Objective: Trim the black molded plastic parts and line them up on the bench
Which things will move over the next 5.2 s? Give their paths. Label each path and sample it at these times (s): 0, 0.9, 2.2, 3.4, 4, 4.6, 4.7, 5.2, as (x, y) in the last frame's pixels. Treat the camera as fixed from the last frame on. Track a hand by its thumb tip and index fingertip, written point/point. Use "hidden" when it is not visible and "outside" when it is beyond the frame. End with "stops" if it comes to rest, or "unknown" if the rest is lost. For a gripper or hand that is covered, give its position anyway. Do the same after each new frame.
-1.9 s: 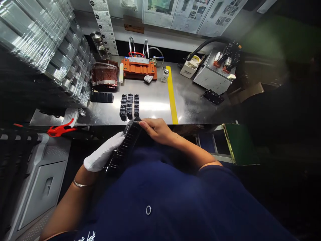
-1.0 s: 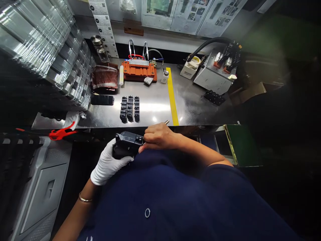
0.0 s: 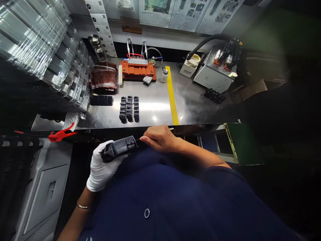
black molded plastic part: (119, 149) hidden (122, 153) (119, 143) (121, 143) (118, 141) (117, 140) (114, 142)
thin metal trimming tool: (140, 139) hidden (147, 136) (137, 127) (137, 134) (137, 137) (136, 137) (150, 148)
right hand: (141, 139)/(149, 143) (144, 157)/(161, 146) (129, 158)/(147, 144) (136, 130)/(130, 131) (140, 131)/(140, 132) (139, 139)/(137, 139) (139, 137)/(138, 139) (139, 174)/(151, 154)

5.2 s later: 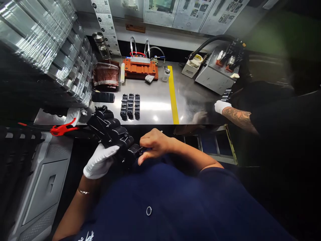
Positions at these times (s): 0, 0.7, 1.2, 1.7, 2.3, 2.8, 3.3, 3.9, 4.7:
black molded plastic part: (114, 136) (115, 135) (119, 138) (120, 128) (115, 135) (111, 134) (114, 135) (116, 137) (126, 143)
thin metal trimming tool: (149, 143) (148, 136) (150, 126) (152, 116) (149, 128) (148, 131) (147, 134) (138, 136) (154, 124)
left hand: (120, 145)/(117, 129) (120, 139)/(122, 133) (113, 133)/(128, 130) (107, 139)/(113, 138) (118, 135)/(120, 128) (115, 141)/(112, 136) (120, 141)/(122, 131) (119, 137)/(121, 129) (121, 142)/(125, 132)
right hand: (137, 167)/(150, 149) (134, 152)/(147, 143) (138, 142)/(144, 136) (145, 127)/(145, 118) (136, 127)/(137, 130) (139, 136)/(141, 137) (135, 154)/(148, 141) (129, 141)/(142, 137) (139, 134)/(148, 136)

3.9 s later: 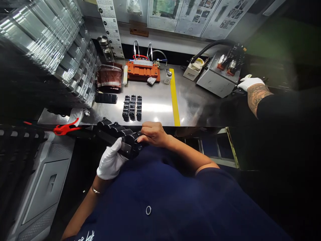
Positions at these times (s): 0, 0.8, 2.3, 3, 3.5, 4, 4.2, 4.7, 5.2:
black molded plastic part: (118, 138) (129, 144) (122, 138) (123, 136) (123, 143) (99, 138) (98, 139) (102, 139) (110, 135)
thin metal trimming tool: (140, 137) (157, 126) (138, 130) (138, 132) (147, 116) (139, 136) (139, 136) (140, 133) (144, 128)
left hand: (122, 137)/(123, 130) (124, 142)/(127, 133) (116, 138)/(115, 131) (116, 142)/(115, 134) (119, 144)/(119, 140) (123, 144)/(117, 137) (125, 145)/(119, 139) (126, 143)/(120, 137) (133, 146)/(127, 137)
right hand: (132, 142)/(145, 138) (142, 135)/(150, 137) (140, 132)/(139, 137) (139, 133)/(138, 136) (146, 119)/(144, 127) (140, 137)/(144, 145) (139, 137)/(145, 146) (138, 131)/(140, 137) (141, 130)/(141, 132)

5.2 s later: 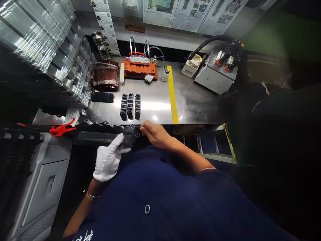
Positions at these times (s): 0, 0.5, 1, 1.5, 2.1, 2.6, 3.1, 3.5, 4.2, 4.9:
black molded plastic part: (107, 135) (105, 136) (121, 133) (125, 135) (126, 135) (128, 136) (131, 127) (131, 147) (131, 151) (131, 152)
thin metal trimming tool: (142, 127) (138, 129) (155, 128) (157, 127) (158, 125) (156, 124) (146, 132) (144, 135) (140, 140) (141, 139)
left hand: (131, 146)/(124, 136) (127, 138)/(123, 136) (127, 134)/(129, 131) (130, 136)/(132, 135) (130, 135)/(133, 134) (128, 135)/(133, 131) (125, 132)/(123, 134) (128, 135)/(124, 142) (127, 138)/(124, 145) (129, 139)/(125, 145)
right hand: (139, 129)/(139, 131) (136, 129)/(140, 134) (143, 136)/(145, 137) (141, 153)/(151, 138) (141, 151)/(151, 138) (140, 150)/(142, 138) (132, 138)/(134, 122) (137, 129)/(134, 126) (143, 142)/(133, 136) (142, 139)/(134, 138)

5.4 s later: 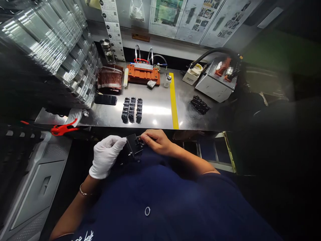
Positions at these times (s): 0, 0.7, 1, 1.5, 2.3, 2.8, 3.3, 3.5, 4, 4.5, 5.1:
thin metal trimming tool: (140, 137) (139, 144) (140, 141) (138, 142) (146, 144) (145, 139) (150, 134) (144, 136) (142, 139) (138, 129) (135, 133)
left hand: (127, 139)/(123, 144) (128, 140)/(125, 146) (124, 138)/(121, 144) (125, 138)/(122, 144) (130, 140)/(125, 145) (125, 134)/(122, 142) (124, 131)/(124, 142) (125, 130)/(124, 141) (125, 129)/(124, 140) (125, 126)/(127, 134) unknown
right hand: (141, 137)/(141, 143) (141, 145)/(142, 150) (144, 140)/(141, 145) (140, 142)/(142, 148) (139, 161)/(152, 151) (136, 151)/(146, 143) (135, 146)/(145, 139) (136, 145)/(143, 137) (138, 147)/(145, 147) (138, 129)/(142, 132) (139, 133)/(139, 137)

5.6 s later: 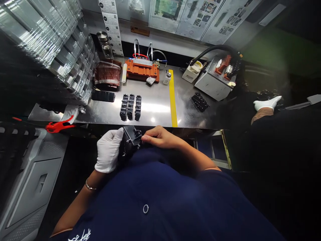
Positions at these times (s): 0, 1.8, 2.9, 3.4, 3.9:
black molded plastic part: (130, 141) (180, 121) (145, 107) (139, 107) (139, 107)
black molded plastic part: (200, 102) (200, 102) (200, 102) (181, 108) (155, 117)
thin metal trimming tool: (140, 137) hidden (200, 111) hidden hidden
left hand: (124, 128)/(123, 137) (193, 102)/(189, 110) (150, 109)/(143, 103) (150, 121)/(142, 116) unknown
right hand: (141, 140)/(146, 146) (210, 113)/(203, 124) (197, 111)/(198, 115) unknown

